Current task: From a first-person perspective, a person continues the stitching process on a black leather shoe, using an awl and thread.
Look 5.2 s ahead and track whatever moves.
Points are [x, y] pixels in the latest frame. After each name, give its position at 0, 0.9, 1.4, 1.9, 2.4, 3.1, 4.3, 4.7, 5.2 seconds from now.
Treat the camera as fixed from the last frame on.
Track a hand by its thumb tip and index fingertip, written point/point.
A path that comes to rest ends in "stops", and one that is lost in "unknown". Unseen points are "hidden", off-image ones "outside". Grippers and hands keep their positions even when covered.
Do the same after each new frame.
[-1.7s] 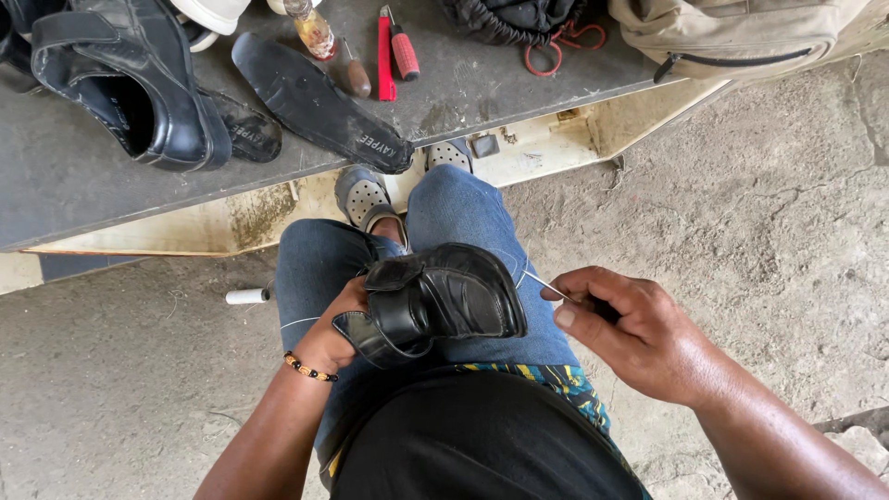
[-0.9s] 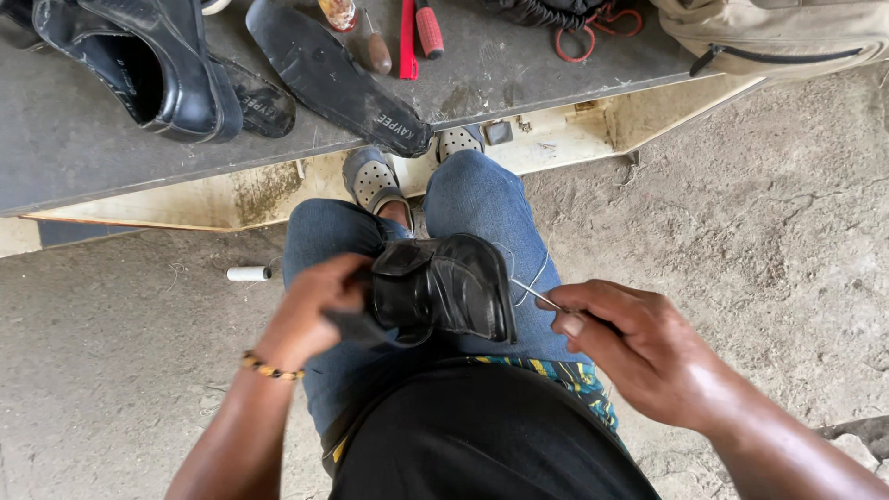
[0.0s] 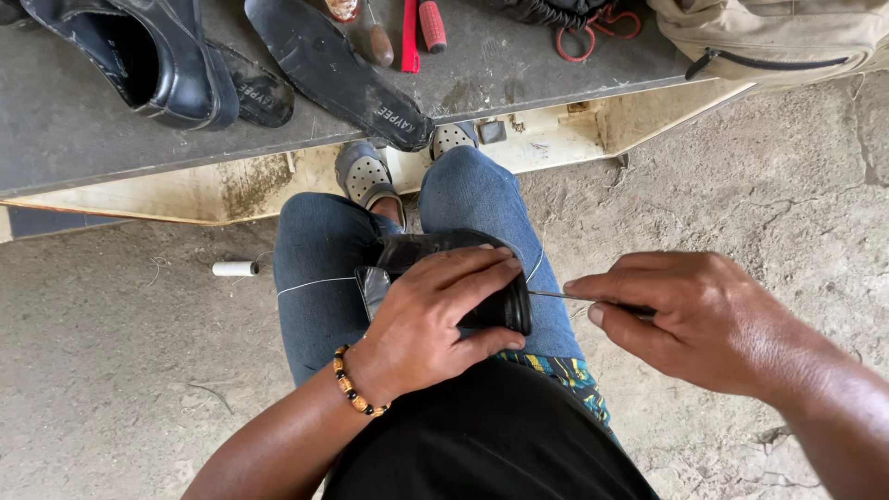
black leather strap shoe: [447, 285] [465, 273] [464, 266] [464, 273] [461, 275] [459, 255] [463, 269] [467, 267] [467, 275]
stitching awl with dark handle: [594, 301] [611, 253] [609, 217] [620, 237] [610, 252] [612, 213] [596, 239] stops
white stitching thread: [536, 264] [536, 264] [319, 305] [274, 334] [275, 328] [346, 299] [403, 221] [399, 247] [393, 279]
left hand: [528, 352]/[517, 274] [433, 290]/[423, 231] [279, 345]/[285, 329] [433, 308]/[447, 296] [443, 306]/[460, 291] [303, 338]/[311, 332] [450, 304]/[472, 289] [450, 297]/[473, 282] [444, 300]/[467, 280]
right hand: [598, 320]/[564, 299] [593, 279]/[582, 269] [596, 245]/[582, 238] [611, 264]/[589, 253] [605, 270]/[576, 255] [599, 239]/[573, 225] [581, 262]/[569, 249] [574, 247]/[588, 258] [573, 249]/[586, 253]

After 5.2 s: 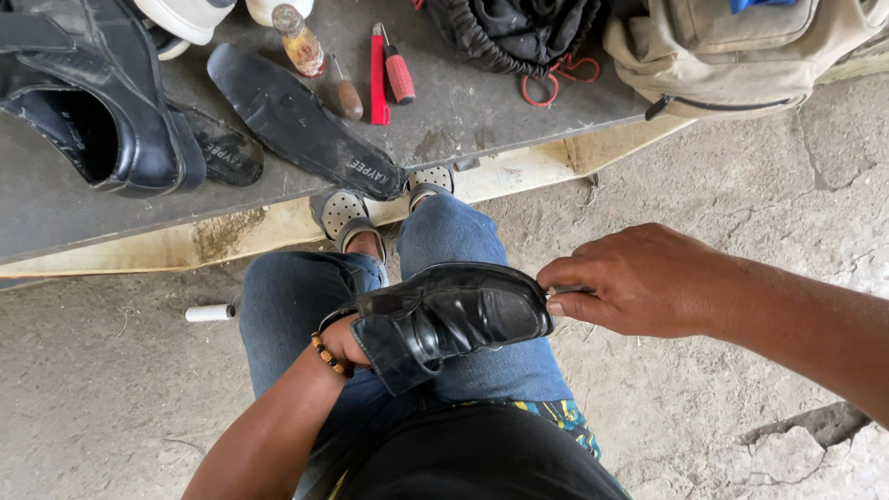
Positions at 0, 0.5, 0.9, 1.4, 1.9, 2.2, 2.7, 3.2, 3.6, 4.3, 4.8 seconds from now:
black leather strap shoe: [447, 318] [443, 309] [436, 315] [410, 325] [410, 325] [410, 325] [410, 325] [410, 325] [410, 325] [413, 326] [410, 365]
stitching awl with dark handle: [571, 289] [570, 298] [590, 261] [589, 323] [556, 315] [560, 323] [561, 324] [558, 331] [560, 335] [586, 317] [611, 312]
white stitching thread: [373, 330] [369, 360] [496, 348] [519, 306] [496, 304] [499, 317] [499, 315] [498, 316] [501, 322] [527, 314] [285, 362]
left hand: [426, 343]/[448, 320] [420, 339]/[444, 311] [410, 309]/[428, 314] [294, 336]/[303, 323] [245, 340]/[250, 323] [288, 337]/[293, 313] [325, 362]/[331, 352] [319, 358]/[321, 344] [315, 355]/[321, 345] [329, 345]/[331, 309] [504, 369]/[514, 335]
right hand: [549, 303]/[562, 302] [557, 327]/[579, 300] [543, 325]/[600, 282] [603, 331]/[573, 346] [538, 326]/[526, 313] [550, 338]/[534, 325] [550, 339]/[536, 323] [545, 345]/[535, 332] [556, 347]/[544, 349] [604, 348]/[571, 325] [572, 340]/[582, 350]

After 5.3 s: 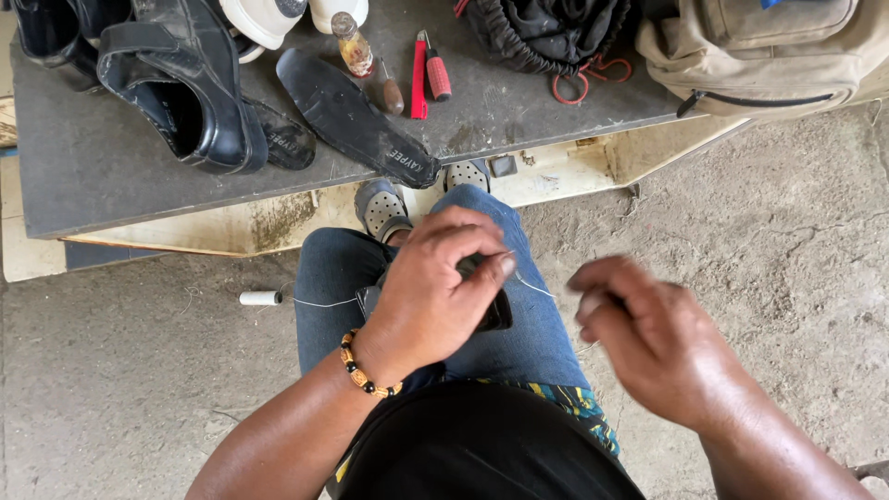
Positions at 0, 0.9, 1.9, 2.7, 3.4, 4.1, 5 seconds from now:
black leather strap shoe: [447, 300] [445, 296] [448, 298] [442, 297] [439, 291] [449, 301] [428, 302]
stitching awl with dark handle: [600, 279] [564, 277] [549, 271] [575, 287] [564, 294] [560, 282] [539, 323]
white stitching thread: [531, 285] [533, 285] [522, 268] [343, 326] [524, 285] [324, 306] [324, 306]
left hand: [515, 271]/[509, 270] [519, 273]/[517, 270] [511, 274]/[511, 273] [286, 336]/[288, 352] [326, 330]/[281, 361] [489, 368]/[475, 264] [449, 336]/[465, 261]
right hand: [593, 313]/[574, 295] [570, 295]/[554, 277] [519, 286]/[514, 262] [534, 318]/[530, 258] [507, 327]/[560, 305] [557, 301]/[535, 281] [535, 346]/[508, 308]

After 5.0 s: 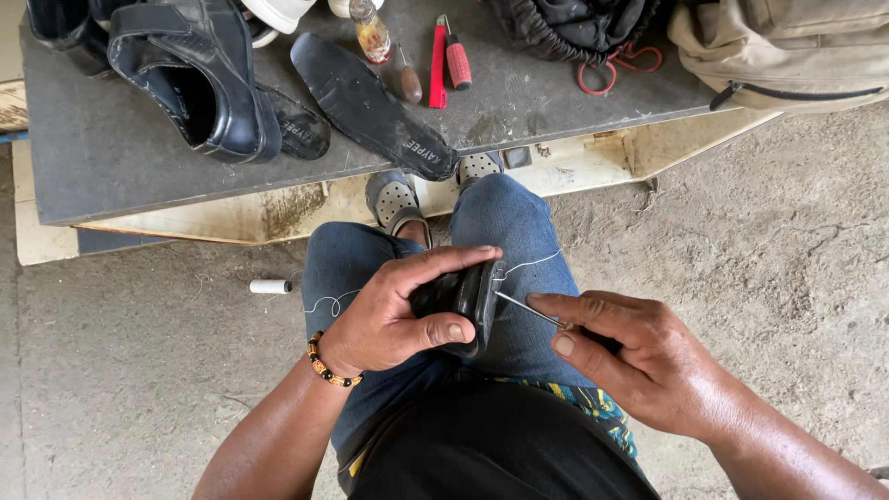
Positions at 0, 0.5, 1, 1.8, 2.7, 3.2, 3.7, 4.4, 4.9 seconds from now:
black leather strap shoe: [451, 301] [451, 303] [465, 308] [483, 308] [484, 304] [482, 303] [509, 312] [498, 312] [499, 315]
stitching awl with dark handle: [567, 325] [566, 327] [580, 325] [601, 334] [607, 335] [613, 333] [655, 313] [610, 328] [649, 337]
left hand: [474, 338]/[491, 259] [471, 341]/[490, 261] [492, 352]/[510, 272] [566, 366]/[569, 296] [577, 363]/[573, 296] [575, 363]/[572, 296] [421, 307]/[422, 283] [585, 370]/[587, 285] [586, 374]/[588, 290]
right hand: [562, 349]/[533, 308] [561, 348]/[532, 312] [581, 349]/[542, 314] [644, 361]/[590, 329] [626, 346]/[579, 340] [597, 348]/[579, 342] [642, 337]/[615, 317] [607, 355]/[600, 329] [644, 358]/[605, 332]

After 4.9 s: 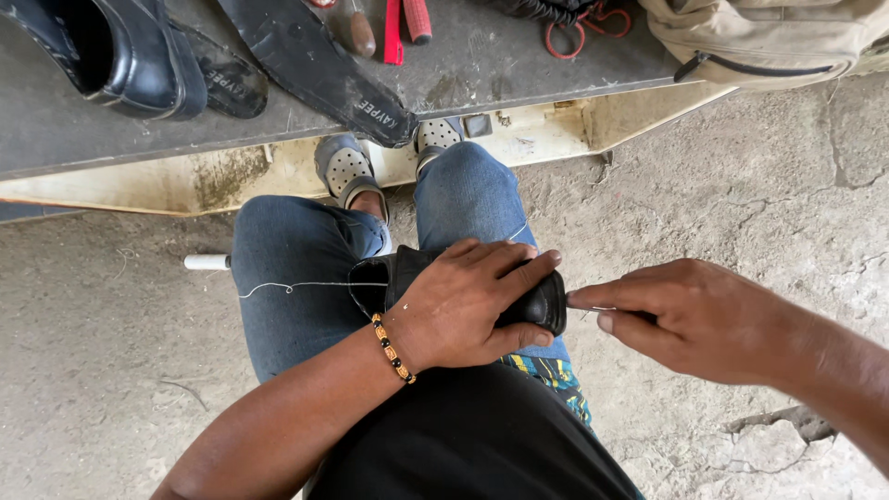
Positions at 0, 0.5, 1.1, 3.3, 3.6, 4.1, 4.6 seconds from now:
black leather strap shoe: [465, 292] [455, 282] [475, 287] [483, 299] [480, 296] [482, 296] [479, 270]
stitching awl with dark handle: [614, 311] [619, 290] [625, 266] [611, 293] [607, 291] [606, 289] [580, 248]
white stitching thread: [300, 286] [300, 286] [362, 299] [266, 332] stops
left hand: [554, 350]/[557, 264] [557, 342]/[556, 262] [334, 327]/[337, 321] [444, 334]/[468, 322] [454, 325]/[475, 322] [446, 331]/[472, 324] [442, 283]/[464, 279]
right hand: [609, 332]/[571, 307] [572, 315]/[594, 329] [613, 291]/[590, 276] [603, 312]/[587, 310] [594, 314]/[592, 319] [590, 311]/[622, 324] [580, 278]/[613, 282]

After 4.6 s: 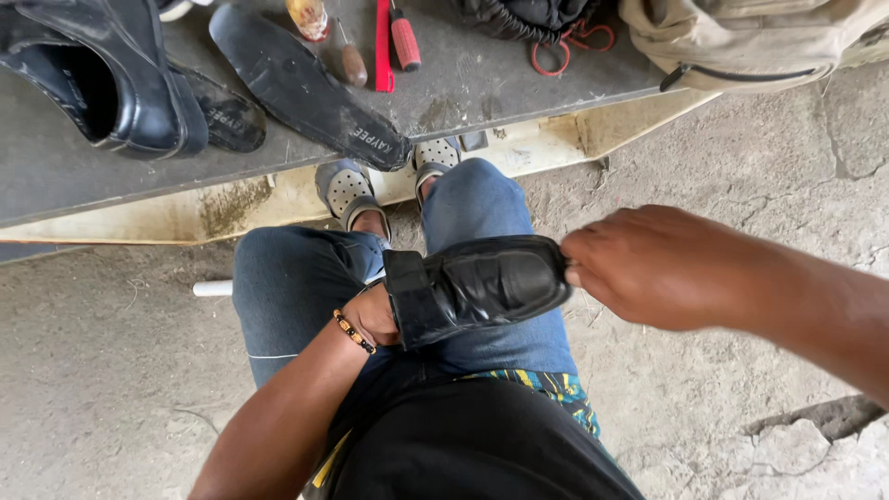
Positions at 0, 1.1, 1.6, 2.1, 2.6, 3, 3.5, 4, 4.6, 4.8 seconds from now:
black leather strap shoe: [472, 289] [450, 296] [453, 308] [453, 308] [453, 308] [457, 306] [425, 317] [481, 309] stops
stitching awl with dark handle: [571, 261] [584, 249] [661, 297] [560, 280] [572, 294] [584, 299] outside [559, 300] [560, 293] [570, 284]
white stitching thread: [272, 357] [520, 247] [571, 281] [504, 265] [523, 288] [526, 287] [330, 341] [524, 259] [522, 258] [523, 269]
left hand: [441, 300]/[463, 294] [427, 299]/[445, 289] [356, 327]/[372, 315] [240, 318]/[251, 309] [332, 297]/[331, 260] [422, 330]/[420, 266] [613, 332]/[607, 325] [507, 264]/[509, 259] [501, 266]/[502, 263] [503, 273]/[507, 271]
right hand: [573, 291]/[606, 294] [539, 308]/[593, 278] [676, 292]/[629, 313] [559, 296]/[542, 275] [573, 308]/[555, 292] [576, 314]/[561, 313] [804, 421]/[820, 472] [561, 318]/[539, 301] [561, 308]/[541, 292] [561, 296]/[548, 277]

